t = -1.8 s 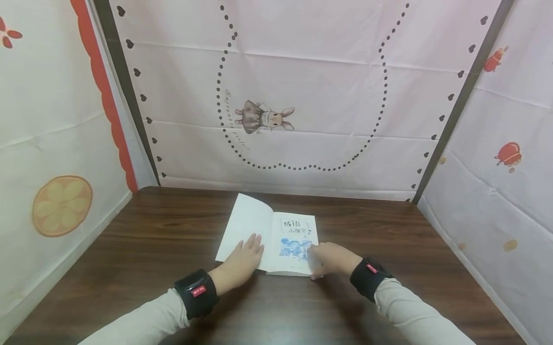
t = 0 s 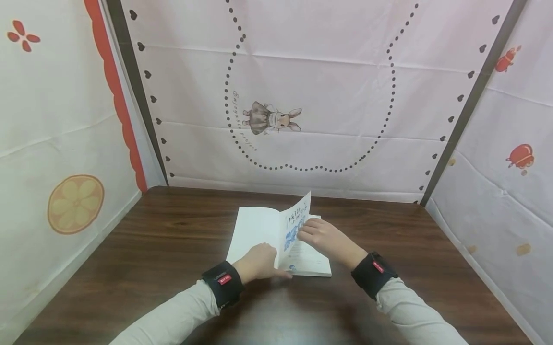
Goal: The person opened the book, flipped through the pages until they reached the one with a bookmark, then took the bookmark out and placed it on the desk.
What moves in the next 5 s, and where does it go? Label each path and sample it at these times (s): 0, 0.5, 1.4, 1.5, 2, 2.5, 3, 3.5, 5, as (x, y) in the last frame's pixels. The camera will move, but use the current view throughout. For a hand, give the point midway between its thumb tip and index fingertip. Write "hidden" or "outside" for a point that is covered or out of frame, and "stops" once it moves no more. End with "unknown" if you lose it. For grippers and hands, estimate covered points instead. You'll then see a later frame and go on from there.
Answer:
left hand: (276, 264) (267, 257) (261, 220) (260, 220) (260, 237) (264, 263) (269, 263) (269, 263) (266, 240)
right hand: (290, 237) (283, 231) (304, 262) (305, 264) (305, 265) (309, 260) (310, 257) (309, 270) (305, 241)

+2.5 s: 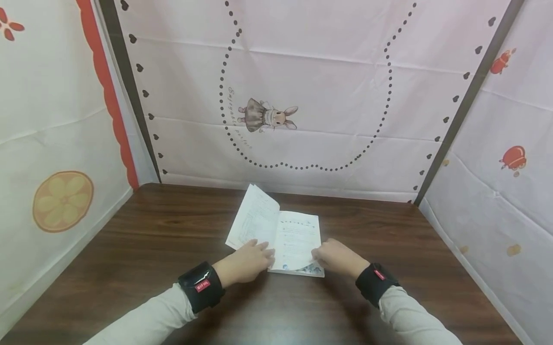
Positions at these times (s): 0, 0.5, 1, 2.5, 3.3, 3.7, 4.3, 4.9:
left hand: (259, 263) (264, 263) (263, 263) (261, 240) (237, 232) (261, 257) (256, 258) (261, 261)
right hand: (304, 259) (304, 257) (303, 269) (301, 241) (298, 265) (299, 266) (303, 262) (303, 261)

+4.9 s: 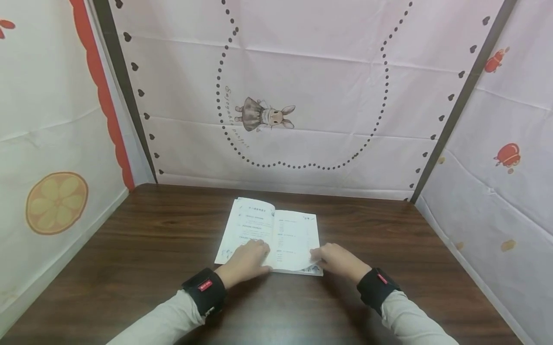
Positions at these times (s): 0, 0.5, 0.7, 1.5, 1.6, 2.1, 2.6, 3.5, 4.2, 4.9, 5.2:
left hand: (260, 261) (267, 258) (267, 260) (266, 256) (264, 256) (261, 248) (249, 232) (261, 260) (259, 256) (269, 258) (268, 255)
right hand: (302, 260) (301, 253) (298, 245) (293, 237) (293, 237) (299, 251) (298, 263) (300, 260) (302, 256) (298, 240) (291, 234)

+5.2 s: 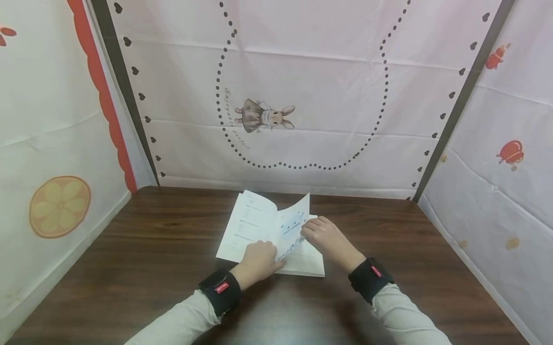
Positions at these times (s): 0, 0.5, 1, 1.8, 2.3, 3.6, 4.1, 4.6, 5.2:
left hand: (270, 255) (264, 253) (258, 245) (234, 238) (232, 231) (256, 263) (267, 265) (263, 255) (257, 248)
right hand: (292, 235) (289, 231) (297, 244) (302, 262) (303, 261) (302, 243) (292, 232) (288, 226) (306, 263)

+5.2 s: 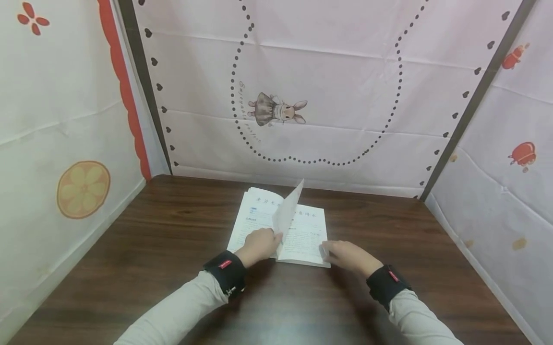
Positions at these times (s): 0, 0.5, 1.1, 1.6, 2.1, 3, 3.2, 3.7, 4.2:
left hand: (266, 238) (251, 230) (250, 217) (269, 245) (267, 242) (281, 247) (280, 243) (271, 242) (264, 229)
right hand: (313, 254) (309, 263) (311, 257) (311, 253) (311, 250) (303, 227) (298, 224) (296, 221) (312, 255)

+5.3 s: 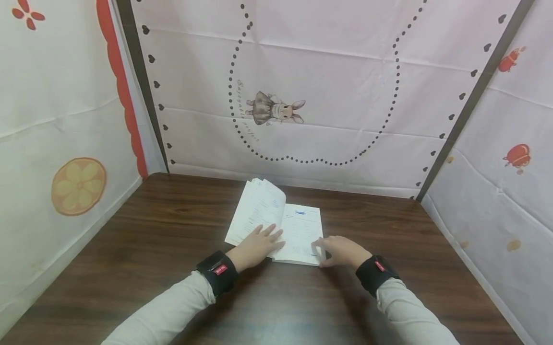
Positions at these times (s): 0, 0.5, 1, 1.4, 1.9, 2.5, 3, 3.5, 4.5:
left hand: (267, 245) (260, 242) (262, 242) (268, 246) (273, 247) (268, 241) (266, 242) (262, 224) (261, 238)
right hand: (305, 256) (306, 256) (309, 247) (302, 234) (291, 226) (288, 215) (304, 238) (304, 253) (303, 255)

